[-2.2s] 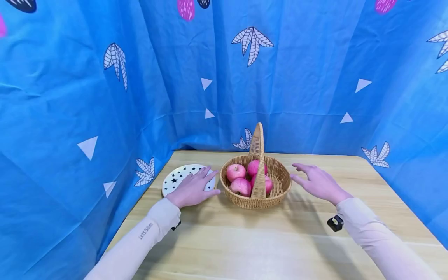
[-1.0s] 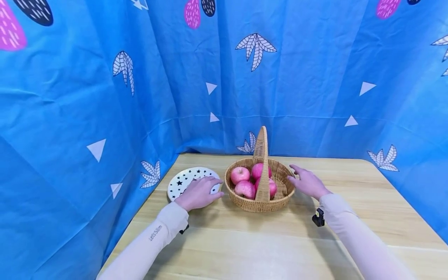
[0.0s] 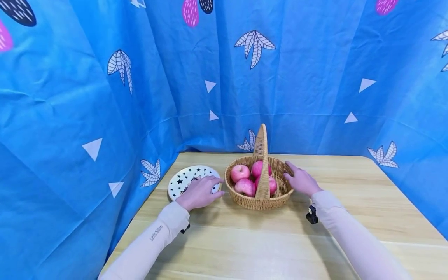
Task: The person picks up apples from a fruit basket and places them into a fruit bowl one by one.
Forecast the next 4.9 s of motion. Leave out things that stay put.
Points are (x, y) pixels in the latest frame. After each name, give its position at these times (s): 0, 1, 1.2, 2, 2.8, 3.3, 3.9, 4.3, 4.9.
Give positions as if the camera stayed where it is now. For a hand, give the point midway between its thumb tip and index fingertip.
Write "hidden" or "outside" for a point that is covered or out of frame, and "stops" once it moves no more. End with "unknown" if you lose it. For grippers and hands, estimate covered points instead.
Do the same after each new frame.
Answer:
left hand: (222, 187) (229, 173) (232, 169) (235, 162) (238, 165) (239, 170) (238, 174) (238, 175) (245, 178)

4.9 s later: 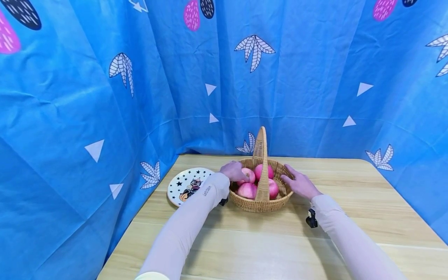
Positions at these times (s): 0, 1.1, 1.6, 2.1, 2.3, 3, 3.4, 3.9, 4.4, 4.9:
pink apple: (246, 177) (248, 176) (248, 176) (247, 173) (245, 172) (241, 169) (237, 169) (225, 167) (210, 166) (201, 168)
left hand: (244, 180) (246, 174) (248, 175) (246, 171) (245, 170) (240, 165) (235, 165) (223, 162) (208, 160) (198, 162)

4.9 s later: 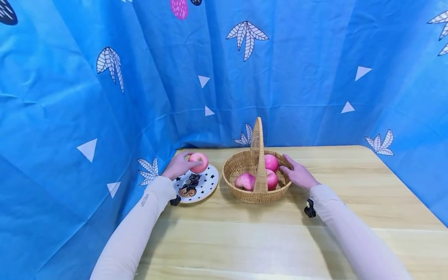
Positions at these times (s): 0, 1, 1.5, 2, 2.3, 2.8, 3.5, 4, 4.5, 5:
pink apple: (198, 163) (191, 169) (188, 169) (185, 170) stops
left hand: (195, 157) (186, 163) (182, 164) (180, 167) (179, 167) (177, 162) (188, 155) (206, 154) (220, 159) (231, 163)

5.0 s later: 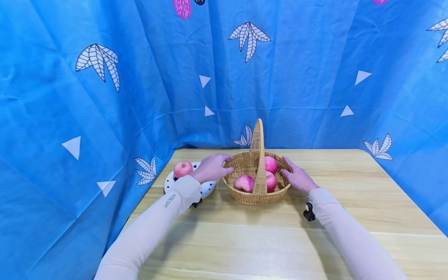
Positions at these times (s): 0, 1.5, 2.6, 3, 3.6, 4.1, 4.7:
left hand: (231, 164) (250, 179) (248, 184) (247, 185) (247, 184) (245, 181) (241, 174)

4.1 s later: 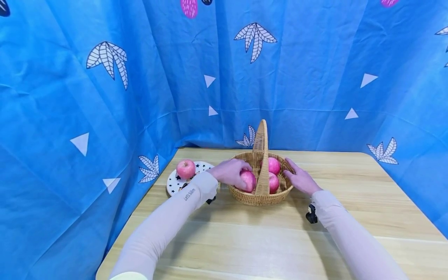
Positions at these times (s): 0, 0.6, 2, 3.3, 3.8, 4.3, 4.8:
pink apple: (246, 181) (243, 175) (217, 161) (209, 174) (206, 172) stops
left hand: (246, 180) (243, 173) (214, 157) (205, 169) (202, 165) (204, 167) (205, 169)

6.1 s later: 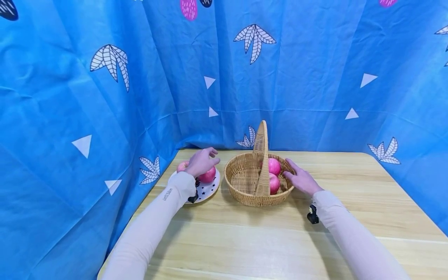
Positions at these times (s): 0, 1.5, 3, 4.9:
left hand: (216, 157) (252, 168) (255, 177) unknown

